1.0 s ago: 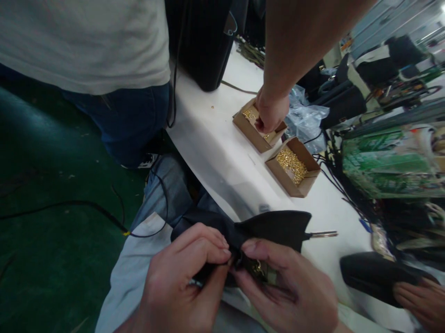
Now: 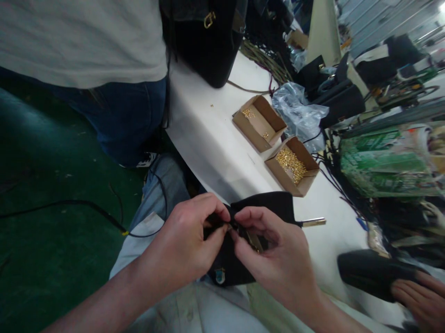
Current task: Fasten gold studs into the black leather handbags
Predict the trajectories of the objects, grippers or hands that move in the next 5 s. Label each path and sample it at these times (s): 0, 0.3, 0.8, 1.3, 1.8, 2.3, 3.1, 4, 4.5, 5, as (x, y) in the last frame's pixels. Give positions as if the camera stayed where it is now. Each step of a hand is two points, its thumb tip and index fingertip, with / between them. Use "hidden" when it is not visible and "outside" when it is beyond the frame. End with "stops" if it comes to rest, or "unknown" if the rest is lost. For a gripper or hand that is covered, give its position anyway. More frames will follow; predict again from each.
black leather handbag with gold clasp: (240, 242) (237, 244) (236, 246) (234, 248) (236, 257) (237, 261) (237, 263) (238, 269) (241, 275) (240, 272)
left hand: (219, 225)/(227, 226) (218, 219)/(224, 223) (217, 218)/(221, 227) (215, 219)/(219, 230) (213, 230)/(219, 237) (211, 230)/(213, 235) (209, 233)/(214, 233) (211, 237)/(216, 246) (214, 239)/(219, 249) (217, 240)/(216, 256)
right hand: (239, 232)/(235, 221) (236, 228)/(234, 219) (233, 224)/(231, 216) (229, 223)/(229, 215) (228, 232)/(228, 225) (222, 232)/(221, 224) (218, 237)/(214, 229) (222, 237)/(220, 231) stops

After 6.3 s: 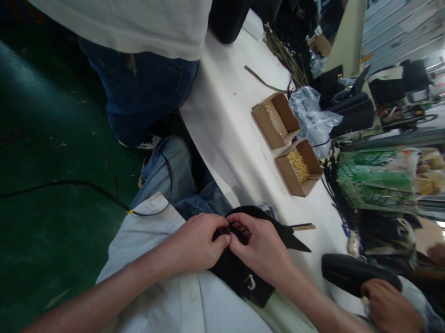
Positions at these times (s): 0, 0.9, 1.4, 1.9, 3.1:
black leather handbag with gold clasp: (247, 264) (239, 225) (213, 263) (212, 263) (192, 299)
left hand: (228, 239)/(231, 242) (228, 239)/(242, 207) (216, 234)/(230, 195) (214, 226)/(227, 195) (223, 265)/(221, 260)
right hand: (233, 236)/(223, 225) (260, 198)/(258, 188) (253, 207)/(260, 200) (252, 218)/(250, 211) (243, 260)/(245, 266)

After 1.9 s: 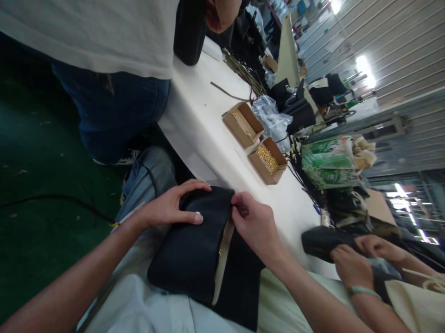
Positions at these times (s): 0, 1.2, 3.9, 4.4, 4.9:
black leather handbag with gold clasp: (205, 254) (190, 293) (187, 239) (184, 248) (182, 250)
left hand: (203, 219)/(210, 191) (216, 255)/(213, 252) unknown
right hand: (235, 207)/(232, 203) (233, 248)/(234, 252) (229, 245)/(226, 253) (226, 247)/(231, 255) (227, 251)/(229, 257)

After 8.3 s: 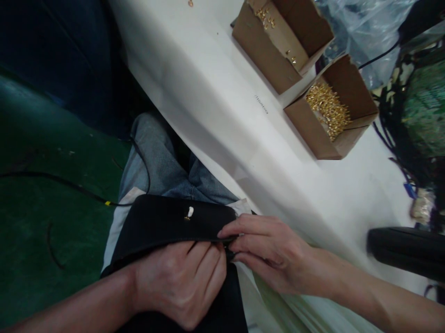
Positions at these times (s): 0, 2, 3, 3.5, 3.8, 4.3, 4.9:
black leather handbag with gold clasp: (178, 239) (188, 229) (185, 224) (186, 226) (182, 228) (191, 258) (237, 271)
left hand: (223, 276)/(224, 257) (228, 270)/(231, 251) (222, 261)/(227, 246) (226, 254)/(228, 241) (234, 258)/(230, 246) (209, 245)/(220, 254) unknown
right hand: (238, 253)/(232, 259) (244, 245)/(238, 251) (242, 242)/(237, 250) (243, 244)/(247, 251) (240, 250)/(246, 249) (243, 240)/(241, 244) (218, 201)/(209, 199)

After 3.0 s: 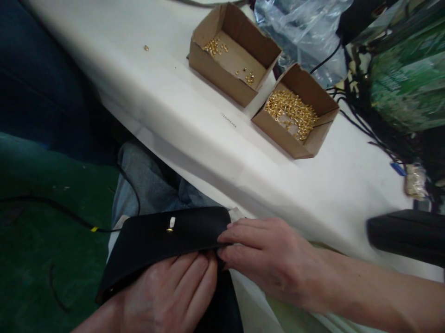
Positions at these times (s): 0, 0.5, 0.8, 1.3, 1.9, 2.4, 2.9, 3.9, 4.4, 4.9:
black leather handbag with gold clasp: (170, 250) (171, 252) (169, 254) (183, 283) (222, 293) (169, 276) (150, 251) (209, 305) (215, 282) (214, 278)
left hand: (210, 284)/(218, 265) (210, 277)/(216, 259) (221, 278)/(219, 265) (200, 266)/(211, 274) outside (147, 217)/(167, 195) (107, 192)/(136, 188) (131, 273)/(152, 236) (159, 283)/(178, 279) (170, 274)/(164, 293)
right hand: (228, 259)/(225, 268) (231, 260)/(236, 267) (230, 266)/(235, 264) (232, 255)/(231, 259) (192, 225)/(186, 223) (159, 211)/(171, 203) (140, 212)/(132, 187) (152, 265)/(141, 245) (171, 281)/(166, 251) (178, 266)/(171, 253)

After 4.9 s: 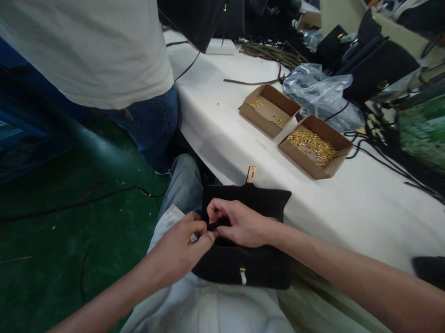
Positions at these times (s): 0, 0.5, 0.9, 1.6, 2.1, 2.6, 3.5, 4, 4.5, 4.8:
black leather handbag with gold clasp: (243, 248) (241, 243) (245, 248) (243, 254) (240, 256) (244, 258) (253, 268) stops
left hand: (213, 234)/(205, 250) (197, 248)/(201, 260) (211, 229)/(214, 241) (203, 233)/(205, 216) (213, 231)/(221, 219) (219, 228)/(227, 224) (228, 229)/(223, 244) (227, 231)/(224, 247) (226, 230)/(227, 246) (224, 230)/(228, 243)
right hand: (216, 235)/(214, 222) (215, 232)/(212, 223) (220, 229)/(219, 221) (217, 233)/(222, 220) (215, 233)/(229, 218) (216, 236)/(233, 221) (239, 231)/(240, 236) (236, 239)/(242, 256) (225, 237)/(239, 251) (224, 234)/(235, 249)

